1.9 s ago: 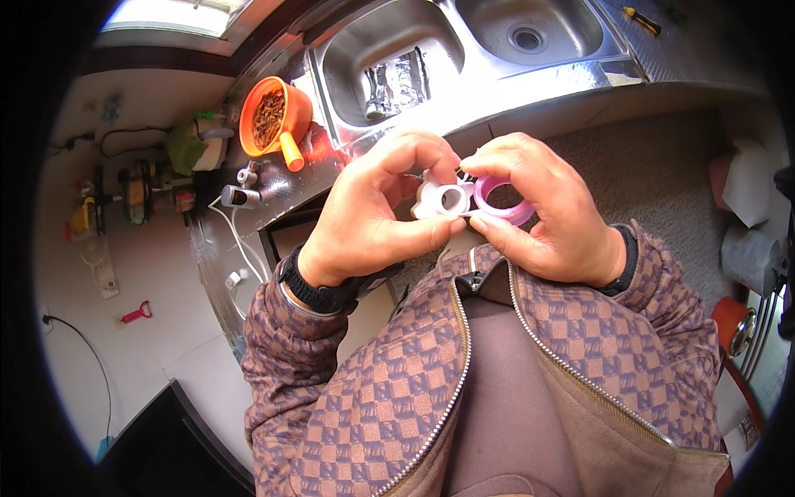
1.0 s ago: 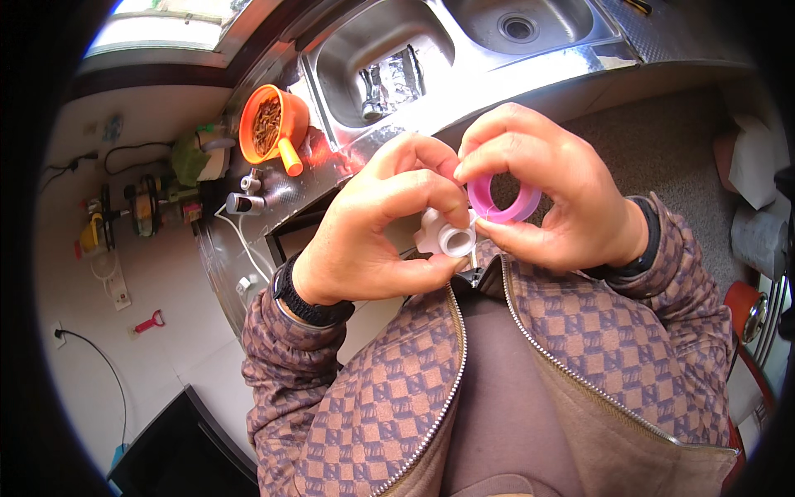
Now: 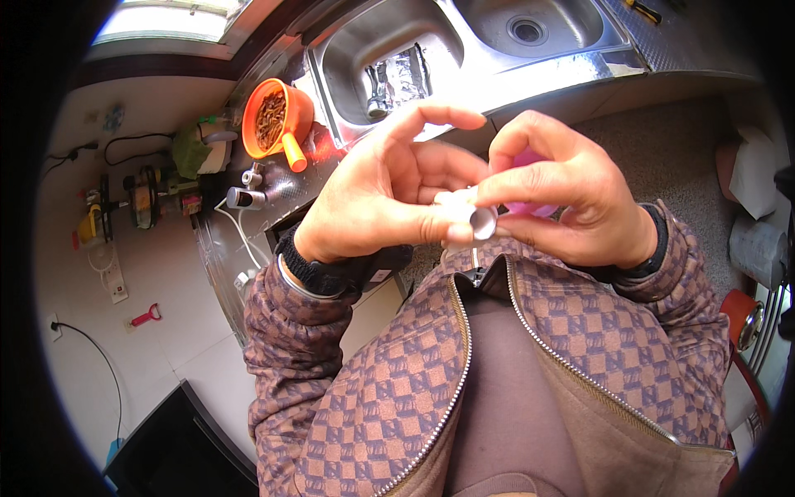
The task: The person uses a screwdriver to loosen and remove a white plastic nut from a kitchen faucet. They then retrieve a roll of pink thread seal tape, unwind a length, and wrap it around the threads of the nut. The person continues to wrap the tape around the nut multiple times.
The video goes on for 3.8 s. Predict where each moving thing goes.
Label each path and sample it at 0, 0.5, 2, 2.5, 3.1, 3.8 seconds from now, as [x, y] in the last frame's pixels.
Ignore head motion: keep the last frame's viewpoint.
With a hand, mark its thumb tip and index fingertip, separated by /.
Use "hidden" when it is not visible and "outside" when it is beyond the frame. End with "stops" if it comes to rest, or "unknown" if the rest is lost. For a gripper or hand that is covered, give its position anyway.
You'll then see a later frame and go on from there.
white plastic nut: [470, 216] [470, 164] [475, 154] [469, 164] [428, 154] [410, 156]
pink thread seal tape roll: [532, 181] [528, 170] [523, 168] [547, 175] [524, 182] [526, 200]
left hand: [468, 234]/[474, 121] [471, 176]/[461, 129] [473, 172]/[469, 127] [460, 171]/[475, 132] [415, 159]/[431, 122] [399, 167]/[402, 112]
right hand: [498, 225]/[479, 201] [496, 183]/[486, 149] [504, 179]/[501, 154] [521, 182]/[506, 159] [527, 205]/[486, 153] [506, 225]/[493, 167]

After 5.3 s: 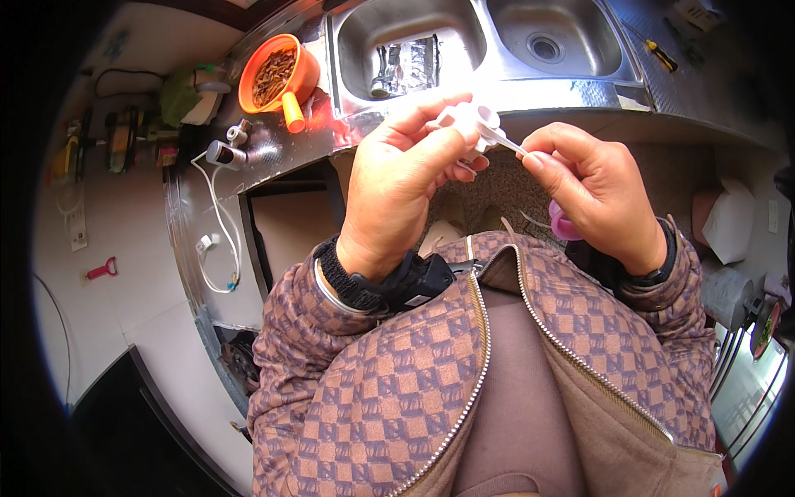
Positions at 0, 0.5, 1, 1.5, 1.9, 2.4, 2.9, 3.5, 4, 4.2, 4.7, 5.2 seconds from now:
white plastic nut: [476, 124] [469, 131] [474, 143] [465, 141] [473, 143] [470, 138] [462, 136] [473, 146] [491, 164] [497, 178] [495, 161] [488, 151]
pink thread seal tape roll: [565, 220] [560, 228] [553, 228] [555, 237] [554, 235] [545, 214] [540, 207] [546, 217] [552, 226] [554, 229] [551, 213] [553, 212]
left hand: [467, 127]/[468, 95] [457, 131]/[464, 101] [455, 142]/[469, 111] [447, 139]/[464, 113] [464, 144]/[473, 111] [464, 142]/[473, 117] [455, 142]/[465, 117] [469, 148]/[474, 119] [475, 151]/[497, 141] [470, 161]/[495, 155] [462, 145]/[481, 134] [468, 140]/[477, 126]
right hand: [531, 169]/[528, 162] [521, 163]/[513, 165] [521, 158]/[522, 156] [516, 171]/[518, 169] [527, 171]/[525, 175] [524, 159]/[532, 151] [526, 148]/[528, 146] [512, 160]/[524, 153] [524, 167]/[529, 154] [520, 176]/[499, 143] [517, 158]/[498, 126] [525, 159]/[522, 153]

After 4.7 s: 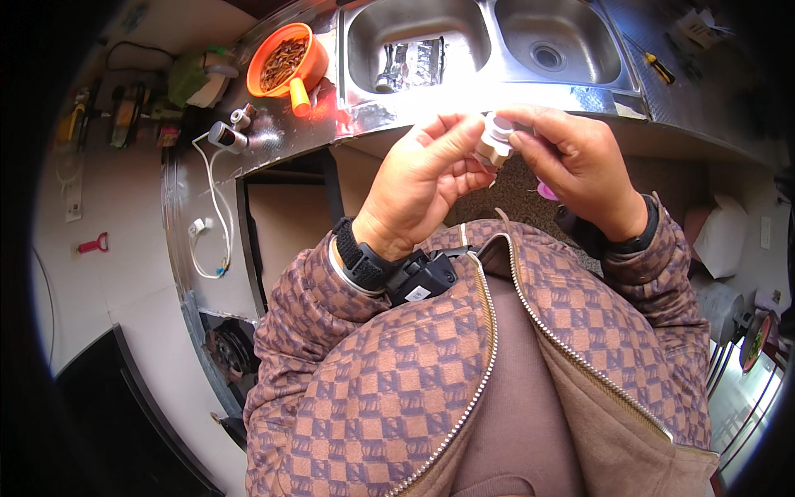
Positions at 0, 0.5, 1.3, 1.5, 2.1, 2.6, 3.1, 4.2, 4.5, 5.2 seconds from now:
white plastic nut: [496, 139] [489, 129] [496, 118] [498, 116] [507, 159] [505, 129] [498, 126] [467, 110] [461, 109] [422, 113]
pink thread seal tape roll: [548, 190] [550, 189] hidden hidden hidden hidden [571, 187] [577, 183] [587, 202] [543, 199]
left hand: [465, 122]/[483, 116] [471, 115]/[480, 108] [475, 105]/[486, 96] [477, 102]/[488, 94] [487, 127]/[519, 130] [490, 125]/[493, 102] [475, 115]/[484, 94] [432, 101]/[451, 80] [426, 102]/[445, 78] [386, 108]/[410, 82]
right hand: [516, 138]/[500, 106] [524, 138]/[522, 133] [535, 123]/[545, 117] [535, 116]/[544, 111] [538, 154]/[513, 125] [529, 130]/[513, 101] [543, 144]/[536, 139] [594, 169]/[560, 130] [555, 142]/[534, 147] [510, 156]/[506, 165]

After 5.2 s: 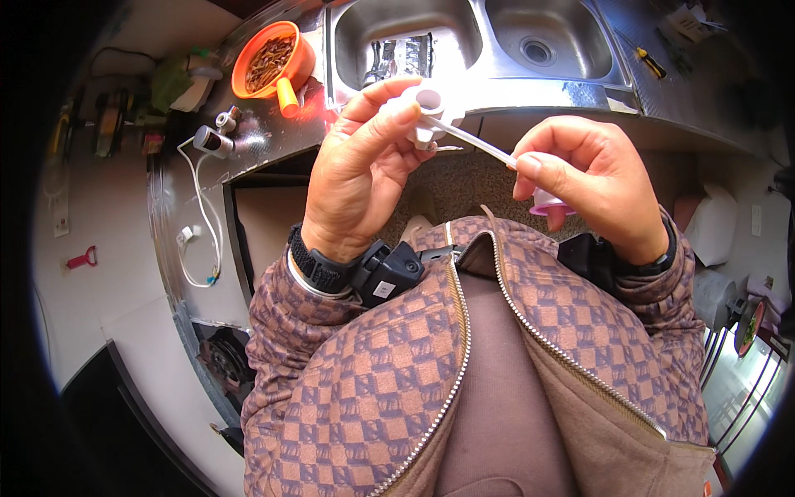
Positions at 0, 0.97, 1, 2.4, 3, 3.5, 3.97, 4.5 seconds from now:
white plastic nut: [425, 113] [446, 118] [447, 118] [485, 178] [487, 141] [460, 156] [466, 176] [469, 136]
pink thread seal tape roll: [553, 204] hidden hidden hidden hidden hidden hidden [536, 167]
left hand: [388, 109]/[410, 80] [404, 114]/[427, 88] [406, 112]/[429, 87] [457, 134]/[496, 141] [484, 157]/[477, 109] [431, 129]/[472, 121] [438, 132]/[485, 140] [455, 149]/[469, 116]
right hand: [520, 160]/[514, 168] [535, 157]/[540, 158] [537, 155]/[542, 156] [508, 146]/[514, 132] [505, 117]/[515, 112] [498, 146]/[503, 132] [488, 166]/[464, 146] [497, 136]/[482, 113]

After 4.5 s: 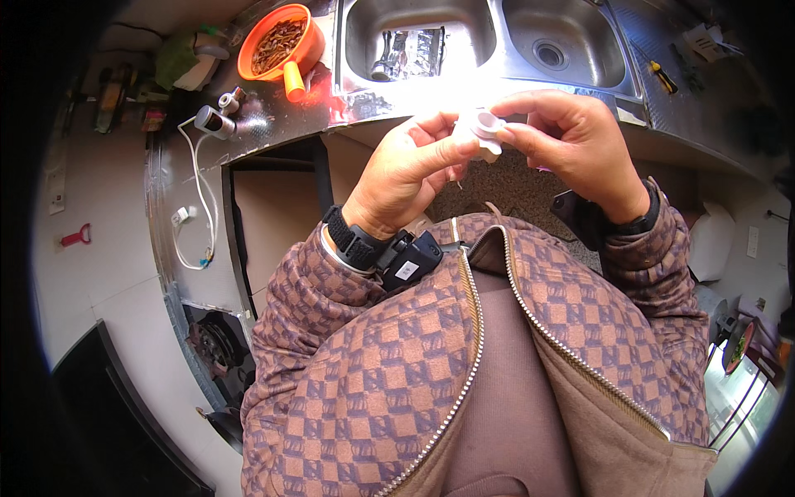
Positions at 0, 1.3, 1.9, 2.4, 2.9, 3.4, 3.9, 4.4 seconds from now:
white plastic nut: [481, 132] [478, 176] [484, 142] [482, 142] [469, 139] [485, 165] [494, 156] [464, 168]
pink thread seal tape roll: [544, 168] hidden hidden [534, 186] [542, 184] [536, 190] [538, 196] [548, 206]
left hand: [467, 143]/[481, 112] [433, 135]/[502, 167] [434, 106]/[481, 133] [489, 146]/[487, 107] [458, 131]/[463, 102] [440, 114]/[514, 147] [496, 153]/[490, 127] [448, 159]/[455, 133]
right hand: [508, 133]/[495, 110] [514, 162]/[498, 131] [507, 145]/[493, 125] [505, 149]/[492, 129] [512, 154]/[506, 131] [515, 163]/[494, 133] [504, 166]/[500, 139] [508, 178]/[503, 146]

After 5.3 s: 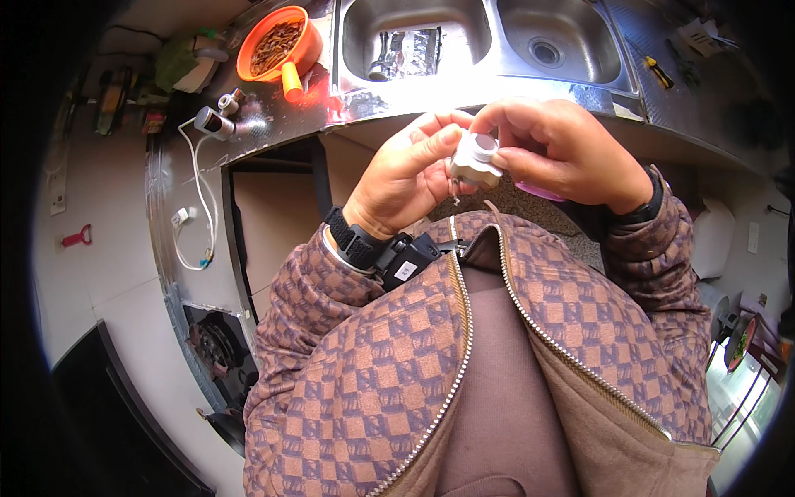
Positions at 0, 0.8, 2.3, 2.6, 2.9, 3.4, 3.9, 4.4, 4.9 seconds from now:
white plastic nut: [477, 158] [475, 277] [536, 163] [531, 148] [523, 143] [459, 111] [472, 126] [488, 143] [490, 174]
pink thread seal tape roll: [542, 191] hidden [568, 199] [566, 184] [560, 179] [511, 155] [540, 187] [557, 188] [552, 207]
scrap of white tape: hidden [450, 236] [263, 104] [257, 105] [256, 110] [278, 116] stops
left hand: [447, 127]/[478, 118] [455, 221]/[407, 224] [246, 97]/[248, 96] [253, 106]/[249, 106] [251, 109]/[247, 107] [461, 163]/[447, 80] [489, 156]/[475, 94] [496, 168]/[476, 112] [461, 158]/[499, 147]
right hand: [500, 157]/[486, 140] [497, 288]/[481, 267] [557, 172]/[545, 145] [552, 156]/[542, 130] [543, 150]/[533, 123] [474, 115]/[473, 99] [505, 152]/[499, 117] [531, 165]/[524, 129] [513, 186]/[489, 142]

